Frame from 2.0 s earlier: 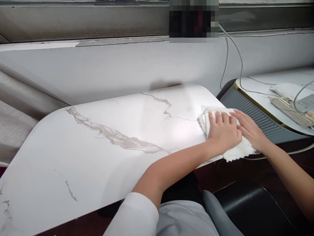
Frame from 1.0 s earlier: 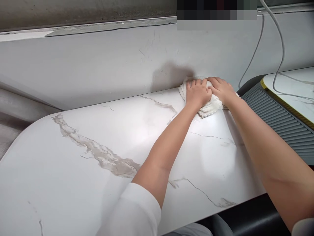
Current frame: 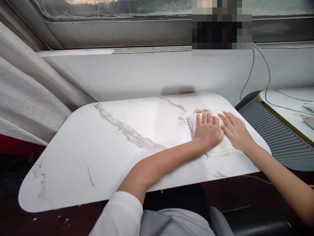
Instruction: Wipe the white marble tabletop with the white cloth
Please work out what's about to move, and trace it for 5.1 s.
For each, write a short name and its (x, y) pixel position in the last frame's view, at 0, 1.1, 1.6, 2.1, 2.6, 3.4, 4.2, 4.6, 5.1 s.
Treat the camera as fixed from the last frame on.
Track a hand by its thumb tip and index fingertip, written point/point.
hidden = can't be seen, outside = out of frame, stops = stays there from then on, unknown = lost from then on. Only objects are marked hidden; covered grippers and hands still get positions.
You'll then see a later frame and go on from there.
white cloth: (215, 133) (186, 122) (181, 105) (174, 105) (174, 114) (167, 172) (148, 121) (148, 109) (139, 106)
left hand: (220, 126)/(214, 117) (184, 111)/(185, 107) (178, 95)/(180, 95) (170, 94)/(172, 94) (170, 106)/(172, 103) (163, 163)/(167, 147) (146, 112)/(151, 109) (144, 101)/(149, 99) (134, 98)/(138, 96)
right hand: (222, 124)/(217, 116) (188, 112)/(185, 106) (183, 97)/(181, 93) (176, 96)/(175, 92) (176, 108)/(175, 101) (167, 165)/(167, 146) (152, 113)/(151, 107) (151, 100)/(148, 98) (141, 97)/(140, 95)

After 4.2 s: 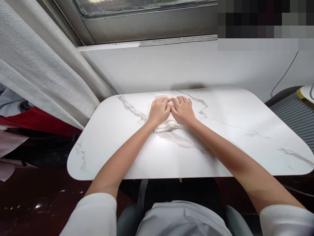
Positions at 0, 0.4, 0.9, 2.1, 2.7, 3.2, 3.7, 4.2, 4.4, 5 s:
white cloth: (168, 114) (167, 102) (158, 100) (139, 163) (126, 133) (134, 111) (135, 104) (130, 102) (124, 102) (111, 111)
left hand: (167, 105)/(171, 103) (165, 94)/(169, 93) (154, 91)/(158, 89) (135, 155)/(141, 140) (123, 125)/(127, 119) (129, 103)/(132, 98) (129, 96)/(132, 92) (127, 93)/(130, 90) (121, 94)/(125, 91) (108, 105)/(111, 99)
right hand: (173, 106)/(171, 100) (172, 93)/(168, 91) (161, 90)/(159, 89) (138, 158)/(137, 139) (125, 128)/(126, 117) (134, 106)/(134, 99) (136, 98)/(136, 93) (132, 95)/(134, 90) (126, 96)/(128, 91) (110, 109)/(114, 100)

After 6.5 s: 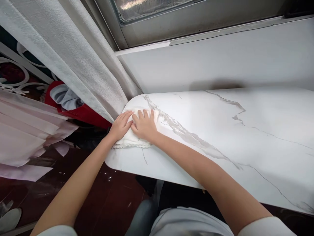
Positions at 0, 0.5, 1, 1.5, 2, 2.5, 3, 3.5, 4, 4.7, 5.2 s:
white cloth: (133, 128) (145, 107) (153, 100) (160, 101) (158, 120) (156, 155) (176, 163) (181, 125) (180, 104) (191, 99) (196, 109)
left hand: (132, 120)/(135, 113) (143, 100)/(145, 96) (151, 92)/(153, 90) (157, 93)/(159, 90) (155, 112)/(156, 106) (152, 143)/(152, 132) (171, 150)/(171, 137) (178, 115)/(179, 108) (178, 95)/(179, 92) (188, 89)/(188, 88) (194, 102)/(192, 95)
right hand: (133, 123)/(133, 115) (145, 101)/(144, 96) (153, 93)/(153, 90) (161, 95)/(160, 91) (158, 115)/(158, 110) (155, 152)/(155, 137) (176, 161)/(173, 144) (182, 120)/(179, 112) (182, 98)/(179, 94) (194, 92)/(190, 89) (200, 104)/(196, 98)

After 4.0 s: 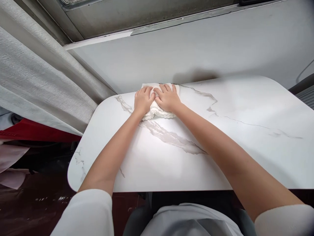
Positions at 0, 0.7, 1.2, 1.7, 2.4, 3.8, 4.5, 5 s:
white cloth: (157, 102) (167, 95) (173, 106) (183, 151) (215, 168) (201, 95) (220, 98) (228, 127)
left hand: (152, 93)/(154, 89) (163, 85)/(163, 83) (170, 98)/(168, 91) (178, 139)/(174, 125) (215, 155)/(208, 133) (199, 83)/(198, 80) (218, 88)/(213, 83) (231, 117)/(223, 104)
right hand: (157, 96)/(154, 91) (169, 87)/(165, 84) (175, 100)/(171, 94) (183, 144)/(178, 128) (217, 159)/(205, 139) (205, 81)/(199, 80) (221, 85)/(213, 83) (235, 111)/(223, 106)

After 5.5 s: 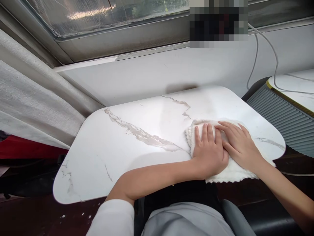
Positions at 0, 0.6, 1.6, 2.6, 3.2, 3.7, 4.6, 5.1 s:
white cloth: (223, 151) (241, 148) (198, 100) (216, 99) (240, 120) (264, 149) (251, 139) (228, 110)
left hand: (226, 147)/(217, 128) (241, 142)/(233, 126) (197, 93)/(197, 88) (218, 93)/(214, 89) (245, 113)/(237, 104) (276, 144)/(264, 126) (257, 131)/(249, 118) (229, 103)/(226, 99)
right hand: (222, 139)/(213, 127) (240, 134)/(229, 126) (199, 90)/(196, 89) (218, 89)/(216, 85) (242, 107)/(239, 100) (271, 135)/(263, 121) (253, 123)/(250, 115) (227, 97)/(227, 92)

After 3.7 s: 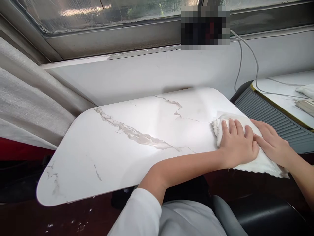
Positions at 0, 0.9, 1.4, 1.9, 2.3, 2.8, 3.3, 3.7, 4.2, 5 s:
white cloth: (246, 146) (236, 136) (216, 110) (207, 100) (196, 97) (194, 102) (210, 127) (220, 145) (204, 149) (183, 110)
left hand: (255, 141)/(246, 125) (240, 129)/(233, 118) (217, 103)/(214, 99) (206, 94)/(206, 92) (197, 90)/(197, 88) (195, 96)/(192, 92) (213, 123)/(207, 112) (222, 142)/(214, 126) (205, 147)/(202, 131) (183, 106)/(183, 100)
right hand: (252, 132)/(246, 120) (237, 122)/(235, 115) (216, 98)/(216, 94) (205, 90)/(206, 87) (197, 87)/(200, 83) (196, 93)/(195, 89) (212, 115)/(210, 110) (220, 132)/(215, 121) (206, 136)/(200, 125) (184, 101)/(183, 97)

